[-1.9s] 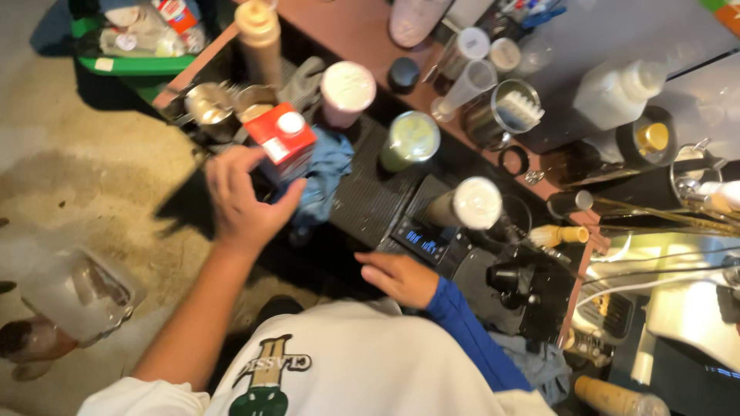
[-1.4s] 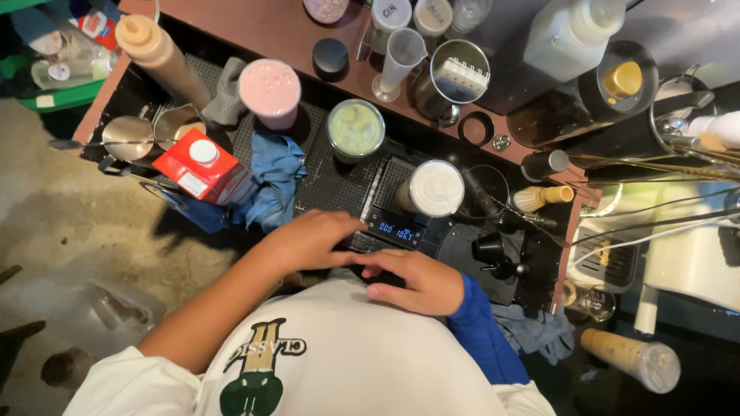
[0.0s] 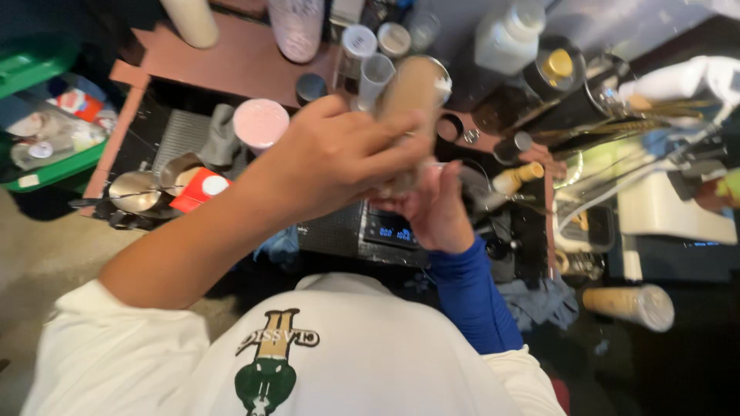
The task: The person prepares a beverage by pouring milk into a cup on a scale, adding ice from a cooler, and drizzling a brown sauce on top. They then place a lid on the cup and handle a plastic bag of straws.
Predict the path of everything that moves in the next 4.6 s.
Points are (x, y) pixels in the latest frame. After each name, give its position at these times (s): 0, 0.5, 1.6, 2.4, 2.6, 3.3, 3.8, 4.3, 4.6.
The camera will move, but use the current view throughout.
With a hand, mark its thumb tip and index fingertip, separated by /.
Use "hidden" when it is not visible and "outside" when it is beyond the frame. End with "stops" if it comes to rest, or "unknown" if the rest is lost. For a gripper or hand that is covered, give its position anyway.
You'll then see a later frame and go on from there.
brown sauce squeeze bottle: (407, 116) (526, 125) (484, 122) (505, 118) (520, 117) (499, 127) (493, 138) (499, 144) (524, 133)
left hand: (384, 189)/(420, 145) (439, 143)/(468, 126) (393, 136)/(429, 133) (398, 137)/(418, 111) (399, 139)/(417, 111) (403, 141)/(419, 113) (406, 145)/(420, 115) (399, 153)/(407, 120) (395, 162)/(397, 119)
right hand: (454, 176)/(398, 148) (468, 150)/(501, 130) (432, 148)/(466, 127) (450, 144)/(487, 124) (461, 142)/(495, 123) (449, 155)/(487, 131) (448, 165)/(487, 138) (456, 171)/(493, 146) (473, 162)/(513, 140)

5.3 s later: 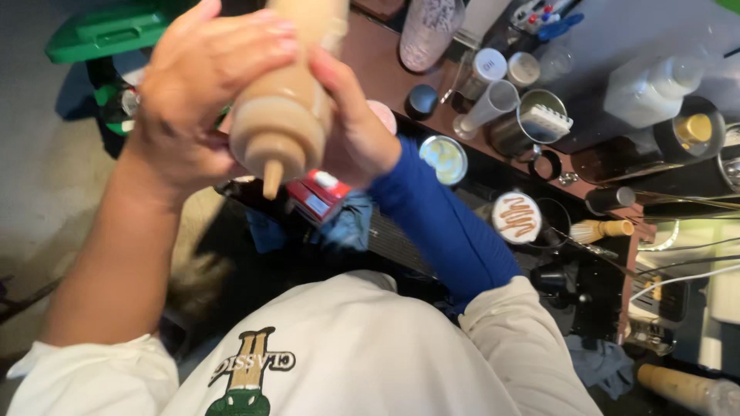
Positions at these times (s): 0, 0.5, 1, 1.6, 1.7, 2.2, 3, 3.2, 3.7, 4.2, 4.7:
brown sauce squeeze bottle: (289, 87) (270, 57) (283, 79) (271, 87) stops
left hand: (305, 141)/(285, 50) (272, 82)/(266, 32) (286, 97)/(285, 59) (257, 114)/(229, 44) (219, 106)/(185, 43) (7, 268)/outside outside outside outside outside outside
right hand: (335, 63)/(277, 89) (280, 11)/(284, 9) (286, 49)/(286, 33) (381, 185)/(401, 122) (376, 194)/(385, 160) (190, 168)/(200, 217) outside outside outside outside outside

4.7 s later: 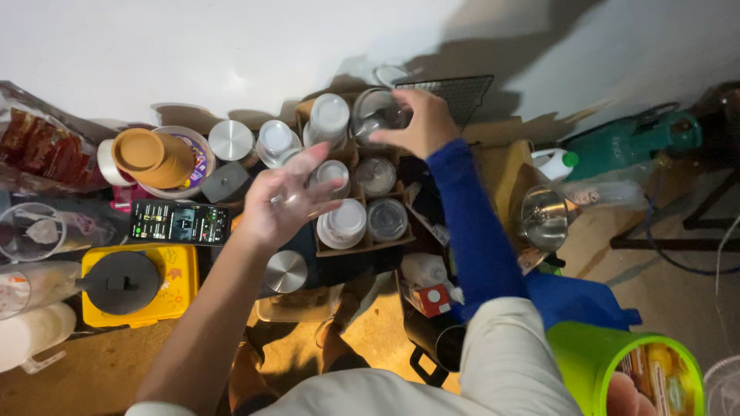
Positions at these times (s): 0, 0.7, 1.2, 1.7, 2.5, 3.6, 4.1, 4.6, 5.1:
clear plastic dome lid: (310, 187) (236, 182) (253, 149) outside hidden outside outside outside hidden
clear plastic dome lid: (379, 116) (203, 223) (179, 212) outside outside outside outside outside outside
clear plastic dome lid: hidden (368, 127) (428, 220) outside hidden outside outside outside outside
left hand: (279, 171)/(324, 147) (165, 212)/(222, 173) (119, 244)/(238, 170) outside unknown
right hand: (372, 139)/(390, 94) (362, 137)/(372, 118) (420, 241)/(441, 193) outside unknown

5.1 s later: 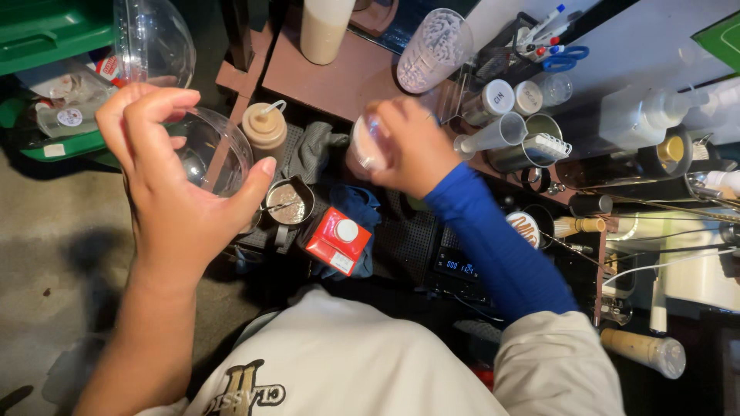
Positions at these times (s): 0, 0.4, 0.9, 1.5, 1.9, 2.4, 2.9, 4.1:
cup of pink drink: (370, 147) (374, 44) (379, 51) (387, 62) (387, 62) (387, 62) (387, 62) hidden
clear plastic dome lid: (154, 44) (110, 71) (119, 69) (158, 83) (180, 80) (211, 84) (346, 144) (362, 197)
clear plastic dome lid: (208, 156) (165, 178) (173, 177) (190, 186) (205, 179) (220, 186) (306, 185) (387, 220)
clear plastic dome lid: (375, 139) (379, 22) (388, 32) (401, 47) (401, 47) (401, 47) (401, 47) hidden
glass jar with clip lid: hidden hidden hidden hidden hidden hidden (358, 176) (474, 328)
grey cloth: (317, 148) (317, 148) (317, 148) (310, 156) (295, 140) (314, 146) stops
left hand: (267, 158)/(192, 103) (229, 180)/(139, 127) (231, 182)/(144, 130) (244, 191)/(178, 139) (254, 191)/(197, 137) (268, 212)/(219, 140) (345, 192)/(341, 154) (469, 355)/(483, 289)
right hand: (376, 175)/(370, 108) (378, 60)/(398, 12) unknown

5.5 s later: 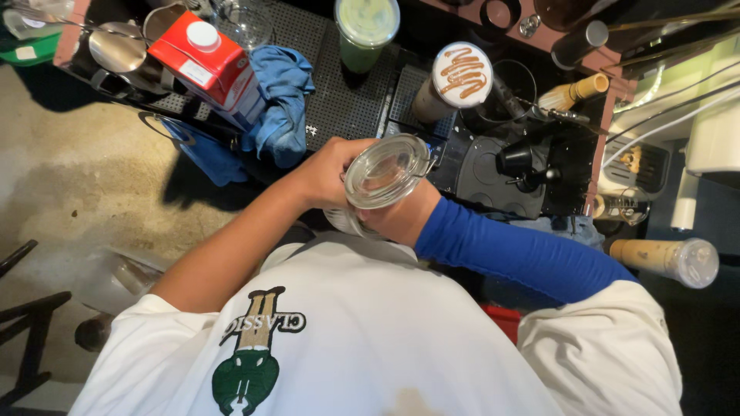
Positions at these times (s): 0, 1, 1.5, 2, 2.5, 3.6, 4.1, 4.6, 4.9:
glass jar with clip lid: (370, 191) (353, 154) (345, 148) (361, 123) (362, 121) (355, 139) (367, 132) (369, 129) (400, 94)
small white plastic spoon: hidden hidden hidden hidden (375, 137) (505, 60) hidden hidden hidden
left hand: (372, 217)/(396, 159) (391, 168)/(423, 103) (383, 159)/(420, 98) (455, 109)/(410, 105) (439, 81)/(407, 106) (333, 118)/(370, 100) (410, 139)/(432, 97) (426, 123)/(432, 99) (465, 110)/(473, 61)
right hand: (358, 203)/(347, 189) (362, 149)/(369, 116) (401, 176)/(386, 154) (395, 162)/(385, 149) (407, 137)/(403, 134) (524, 91)/(525, 81) (415, 152)/(401, 136) (420, 150)/(411, 135) (435, 126)/(430, 106)

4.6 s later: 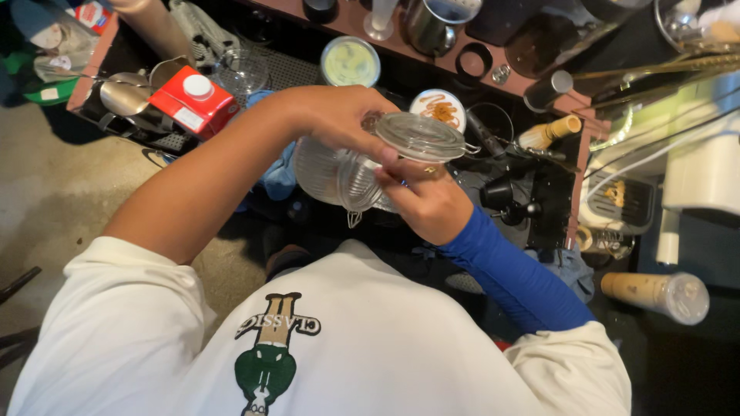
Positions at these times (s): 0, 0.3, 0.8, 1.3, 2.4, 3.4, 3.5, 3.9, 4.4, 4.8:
glass jar with clip lid: (345, 171) (363, 141) (432, 85) (430, 92) (432, 97) (326, 174) (318, 188) (325, 155) (316, 148) (316, 148)
small white plastic spoon: hidden hidden hidden hidden hidden (352, 184) (336, 193) hidden hidden hidden
left hand: (394, 168)/(405, 144) (425, 157)/(437, 113) (520, 125)/(480, 63) (516, 129)/(466, 66) (508, 130)/(469, 67) (324, 191)/(332, 131) (308, 195)/(318, 141) (318, 176)/(315, 122) (328, 176)/(326, 130) (346, 257)/(335, 258)
right hand: (391, 191)/(380, 178) (406, 169)/(399, 152) (462, 123)/(463, 115) (462, 125)/(466, 118) (470, 132)/(475, 124) (348, 206)/(358, 149) (326, 222)/(337, 142) (314, 180)/(346, 123) (323, 198)/(377, 182) (359, 287)/(357, 277)

